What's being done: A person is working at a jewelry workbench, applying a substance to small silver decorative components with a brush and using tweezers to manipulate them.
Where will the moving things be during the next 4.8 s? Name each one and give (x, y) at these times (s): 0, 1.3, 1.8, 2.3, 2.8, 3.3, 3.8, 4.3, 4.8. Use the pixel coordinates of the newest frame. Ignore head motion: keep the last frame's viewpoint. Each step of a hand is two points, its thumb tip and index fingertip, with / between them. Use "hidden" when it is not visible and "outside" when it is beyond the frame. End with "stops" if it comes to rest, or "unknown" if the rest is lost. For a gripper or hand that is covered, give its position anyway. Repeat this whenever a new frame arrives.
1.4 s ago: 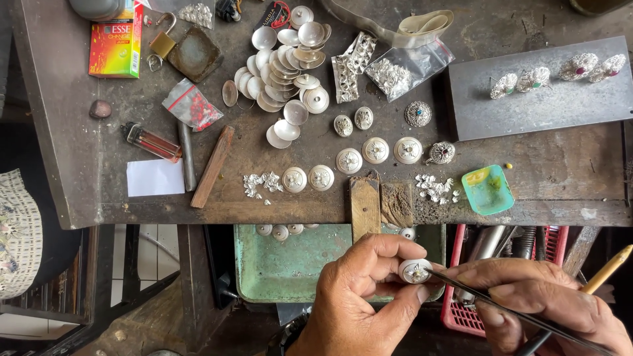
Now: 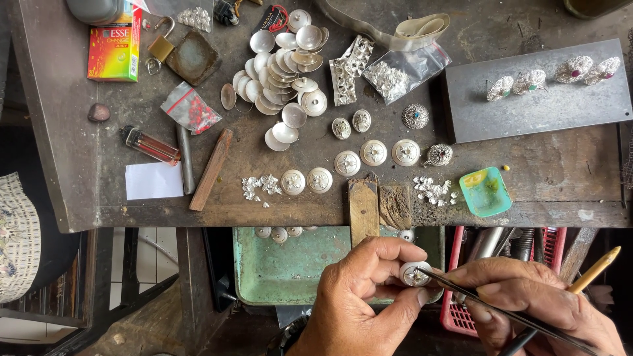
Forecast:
decorated silver dome: (415, 274) (416, 274) (416, 273) (417, 272) (418, 273) (418, 273) (406, 266) (398, 256) (398, 248)
metal tweezers: (509, 311) (512, 310) (513, 309) (513, 309) (512, 312) (514, 314) (526, 309) (494, 305) (492, 290)
thin brush with wooden tip: (562, 300) (565, 298) (566, 296) (568, 296) (568, 297) (576, 297) (628, 305) (612, 291) hidden
left hand: (433, 293)/(423, 258) (428, 292)/(423, 257) (428, 291)/(423, 256) (428, 291)/(423, 255) (428, 292)/(423, 256) (431, 293)/(422, 256) (421, 289)/(409, 248) (399, 277)/(410, 235) (396, 270)/(407, 226)
right hand: (474, 311)/(469, 312) (483, 295)/(492, 298) (485, 293)/(486, 306) (487, 292)/(492, 300) (484, 297)/(487, 314) (488, 298)/(492, 324) (506, 306)/(514, 286) (491, 327)/(495, 295) (488, 319)/(472, 279)

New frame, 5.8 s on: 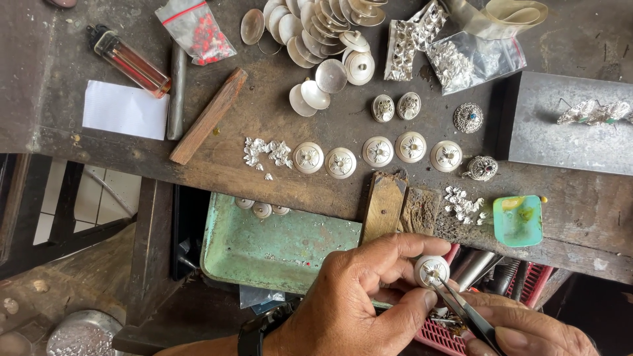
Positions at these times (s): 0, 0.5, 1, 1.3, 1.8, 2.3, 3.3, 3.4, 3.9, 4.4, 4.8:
decorated silver dome: (431, 271) (432, 272) (437, 275) (437, 278) (436, 282) (436, 282) (435, 281) (436, 281) (437, 279) (438, 287) (440, 295)
metal tweezers: (476, 319) (476, 322) (487, 316) (486, 316) (471, 319) (471, 317) (479, 317) (475, 316) (475, 315) (565, 351) outside
thin brush with wooden tip: hidden hidden hidden hidden hidden hidden outside (603, 355) (605, 355) outside outside
left hand: (429, 295)/(451, 248) (429, 296)/(452, 250) (428, 296)/(458, 254) (435, 300)/(455, 260) (440, 306)/(449, 268) (441, 304)/(448, 267) (443, 305)/(445, 265) (444, 306)/(446, 266) (443, 305)/(447, 265) (451, 315)/(449, 271) (453, 323)/(450, 278)
right hand: (467, 349)/(458, 305) (478, 352)/(459, 313) (471, 338)/(469, 301) (473, 340)/(455, 298) (462, 345)/(459, 305) (461, 341)/(450, 297) (463, 333)/(495, 324) (471, 335)/(475, 309) (489, 328)/(478, 305) (547, 338)/(560, 324) outside

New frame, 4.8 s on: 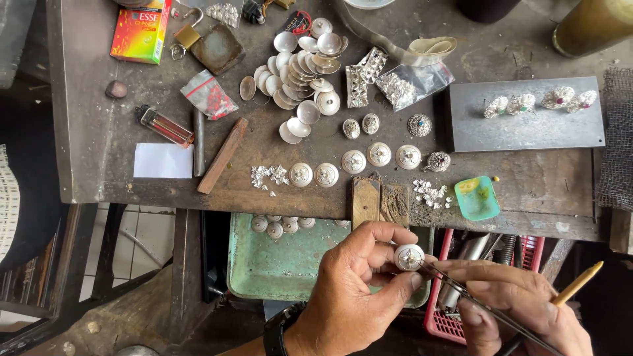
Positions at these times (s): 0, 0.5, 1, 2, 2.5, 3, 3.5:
decorated silver dome: (408, 257) (412, 261) (413, 261) (428, 262) (539, 194) (541, 177) (539, 171)
metal tweezers: (494, 311) (524, 317) (591, 306) (492, 299) (604, 241) (572, 197) (573, 186)
thin brush with wooden tip: (552, 307) (564, 311) (618, 292) (513, 284) outside (619, 210) (585, 212)
left hand: (423, 277)/(413, 243) (424, 283)/(416, 246) (425, 285)/(419, 244) (409, 290)/(430, 243) (418, 293)/(437, 257) unknown
right hand: (471, 297)/(472, 287) (484, 298)/(474, 297) (561, 298)/(562, 283) (427, 284)/(458, 261) (534, 213)/(585, 198) (541, 190)/(582, 175) (533, 175)/(573, 169)

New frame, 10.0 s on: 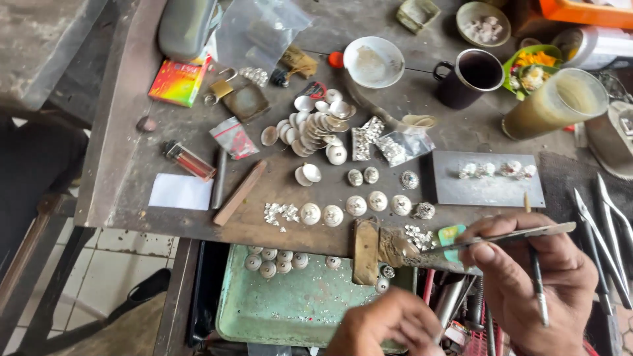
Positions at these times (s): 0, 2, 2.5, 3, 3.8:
metal tweezers: (509, 236) (610, 194) (610, 194) (610, 194) hidden
thin brush with wooden tip: (535, 262) (546, 251) (533, 251) (544, 254) (470, 311)
right hand: (479, 248)/(493, 236) (506, 238)/(510, 235) (494, 233)/(495, 237) (505, 241)/(503, 241) (463, 313)/(456, 307)

